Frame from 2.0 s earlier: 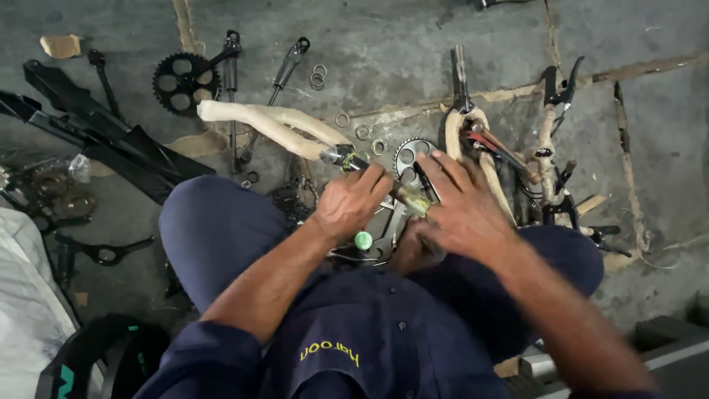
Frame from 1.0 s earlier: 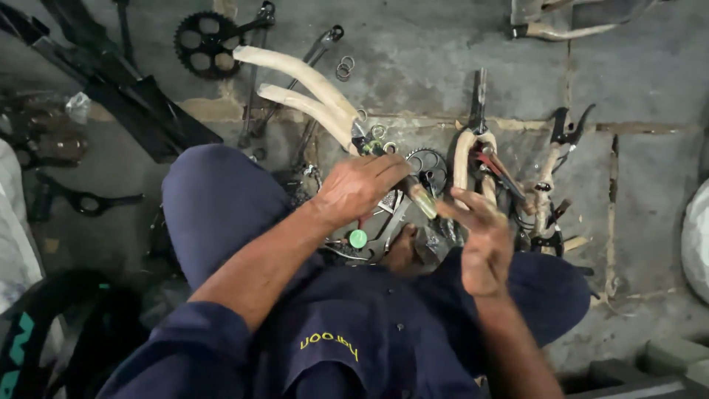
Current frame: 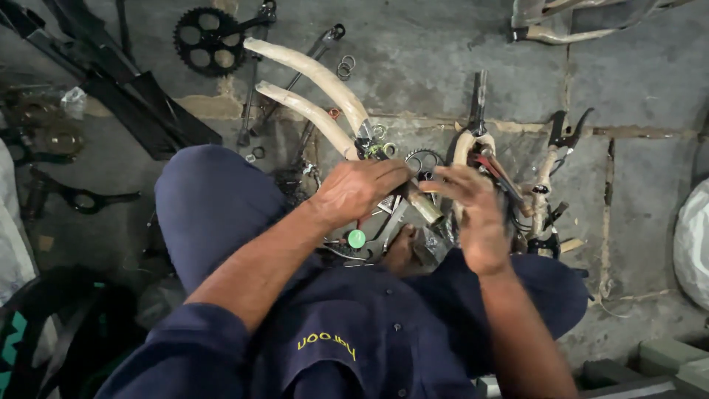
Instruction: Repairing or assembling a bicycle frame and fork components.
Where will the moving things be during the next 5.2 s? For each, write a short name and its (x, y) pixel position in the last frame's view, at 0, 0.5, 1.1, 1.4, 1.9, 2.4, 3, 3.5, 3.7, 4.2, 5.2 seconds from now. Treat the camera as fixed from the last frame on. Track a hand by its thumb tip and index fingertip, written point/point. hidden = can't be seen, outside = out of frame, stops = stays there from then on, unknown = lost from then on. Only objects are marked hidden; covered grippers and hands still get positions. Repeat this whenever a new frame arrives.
paper-wrapped bicycle fork: (357, 126) (355, 127) (358, 128) (363, 130) (358, 127) (336, 139) (341, 148) (350, 148) (340, 141) (321, 140) (314, 151)
left hand: (386, 194)/(408, 171) (387, 188)/(408, 168) (385, 190)/(408, 171) (383, 194)/(407, 174) (386, 193)/(406, 172) (374, 187)/(389, 172) (367, 192)/(375, 176) (368, 197)/(390, 166) (358, 196)/(377, 170) (349, 201)/(362, 182) (357, 205)/(363, 186)
right hand: (497, 220)/(463, 181) (444, 257)/(448, 187) (467, 250)/(439, 183) (457, 242)/(429, 177) (471, 257)/(442, 186) (499, 253)/(466, 189) (485, 258)/(441, 194) (483, 220)/(433, 168) (514, 248)/(443, 183) (481, 237)/(419, 173) (467, 245)/(415, 185)

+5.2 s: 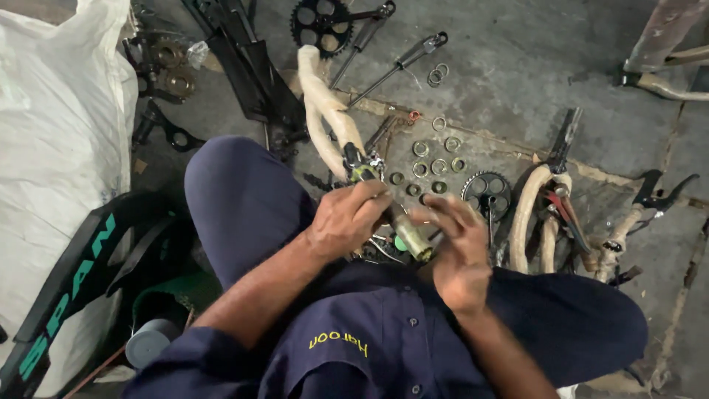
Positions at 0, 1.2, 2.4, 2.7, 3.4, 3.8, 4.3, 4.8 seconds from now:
paper-wrapped bicycle fork: (350, 150) (351, 149) (365, 138) (371, 139) (372, 137) (372, 137) (361, 131) (349, 145)
left hand: (380, 211)/(388, 194) (381, 206)/(393, 190) (389, 188)/(408, 171) (390, 184)/(408, 165) (393, 182)/(412, 161) (392, 182)/(411, 163) (396, 184)/(406, 162) (399, 188)/(417, 165)
right hand: (476, 279)/(442, 205) (433, 304)/(473, 224) (507, 252)/(504, 167) (493, 264)/(462, 178) (562, 280)/(491, 180) (528, 242)/(461, 179) (573, 263)/(490, 184) (546, 250)/(471, 181)

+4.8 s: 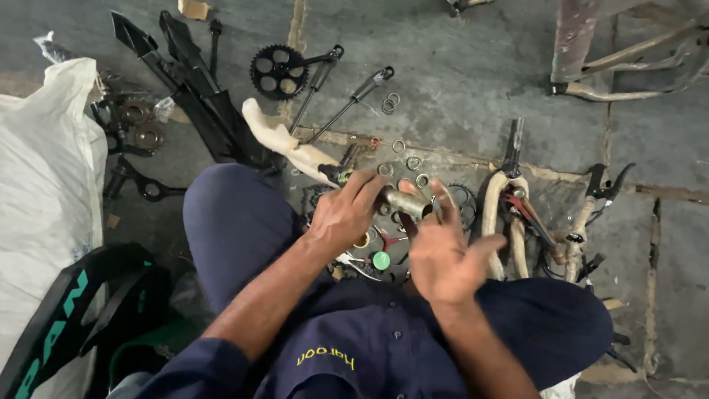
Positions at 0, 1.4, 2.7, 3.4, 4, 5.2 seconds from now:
paper-wrapped bicycle fork: (319, 166) (332, 179) (326, 182) (323, 183) (323, 184) (338, 181)
right hand: (505, 235)/(432, 184) (407, 282)/(454, 212) (430, 272)/(473, 204) (424, 261)/(451, 197) (400, 270)/(438, 220) (415, 272)/(462, 226)

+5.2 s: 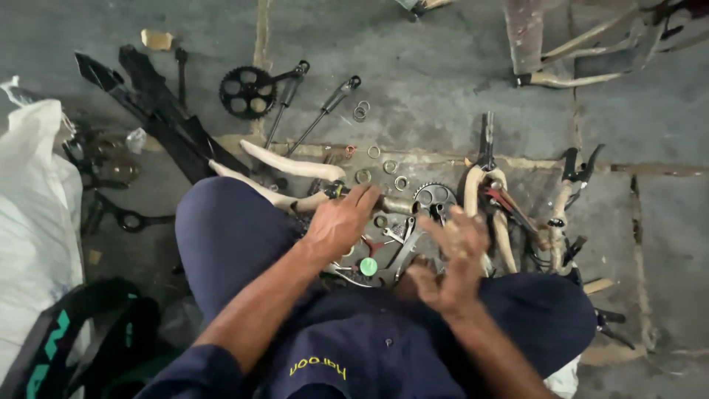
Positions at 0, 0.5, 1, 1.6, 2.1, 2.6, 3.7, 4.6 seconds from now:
paper-wrapped bicycle fork: (321, 191) (382, 162) (405, 99) (390, 79) stops
paper-wrapped bicycle fork: (479, 182) (479, 182) (479, 182) (479, 182) (524, 193) (620, 194) (473, 162) (277, 171)
left hand: (362, 208)/(372, 186) (442, 186)/(456, 172) (448, 129)/(450, 126) (465, 170)/(460, 164) (527, 210)/(509, 198) (589, 228)/(580, 202) (438, 68)/(428, 26) (313, 74)/(363, 50)
right hand: (404, 268)/(442, 218) (578, 239)/(625, 220) (527, 305)/(540, 297) (598, 270)/(594, 257) (627, 262)/(623, 246) outside (419, 229)/(508, 196) (399, 194)/(380, 155)

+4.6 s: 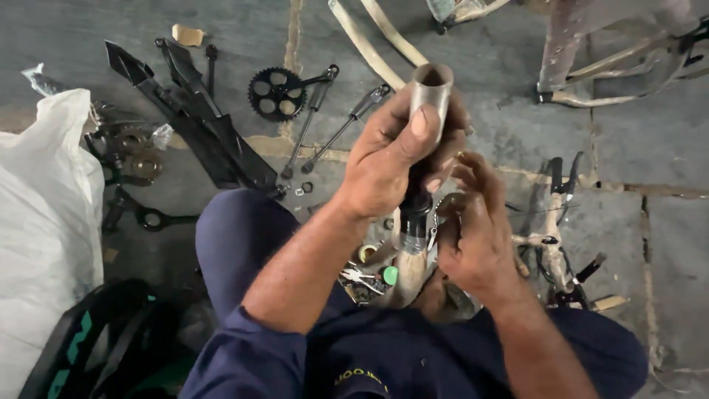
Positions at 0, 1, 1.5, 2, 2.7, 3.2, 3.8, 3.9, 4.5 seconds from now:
paper-wrapped bicycle fork: (415, 211) (420, 219) (413, 217) (414, 214) (403, 193) (389, 185) (401, 160) (403, 161) (402, 210)
left hand: (419, 117)/(452, 92) (461, 139)/(486, 144) (452, 134)/(478, 131) (439, 127)/(471, 129) (388, 102)/(416, 114) (397, 121)/(415, 121) (438, 170)/(439, 135) (431, 177)/(433, 132) (410, 149)/(442, 132)
right hand: (454, 212)/(446, 179) (457, 209)/(446, 190) (456, 228)/(450, 204) (487, 273)/(442, 185) (452, 214)/(475, 184) (388, 271)/(376, 251) (371, 269)/(365, 261) (375, 270)/(370, 258) (462, 244)/(452, 193)

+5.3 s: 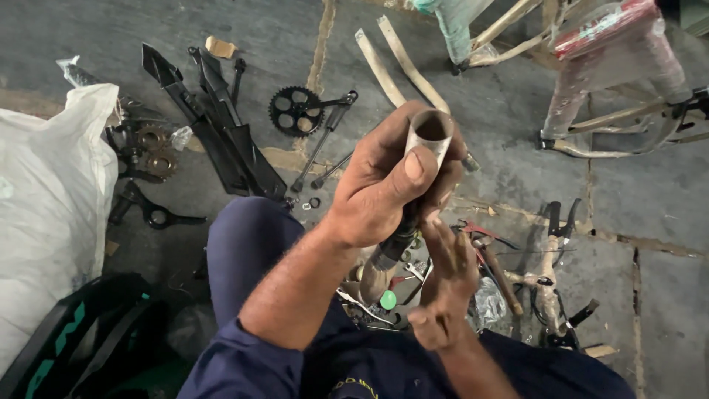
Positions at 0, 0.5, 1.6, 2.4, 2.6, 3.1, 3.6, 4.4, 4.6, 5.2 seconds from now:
left hand: (414, 165)/(449, 159) (420, 186)/(445, 163) (384, 165)/(437, 167) (399, 169)/(450, 172) (399, 168)/(450, 169) (428, 196)/(446, 153) (410, 141)/(460, 145) (425, 163)/(459, 142) (435, 189)/(451, 162) (410, 176)/(452, 189)
right hand: (413, 310)/(444, 235) (444, 328)/(497, 245) (501, 332)/(441, 226) (469, 324)/(427, 226) (460, 332)/(418, 230) (414, 280)/(465, 215) (458, 306)/(438, 205) (430, 319)/(421, 236) (457, 309)/(443, 209) (459, 273)/(427, 198)

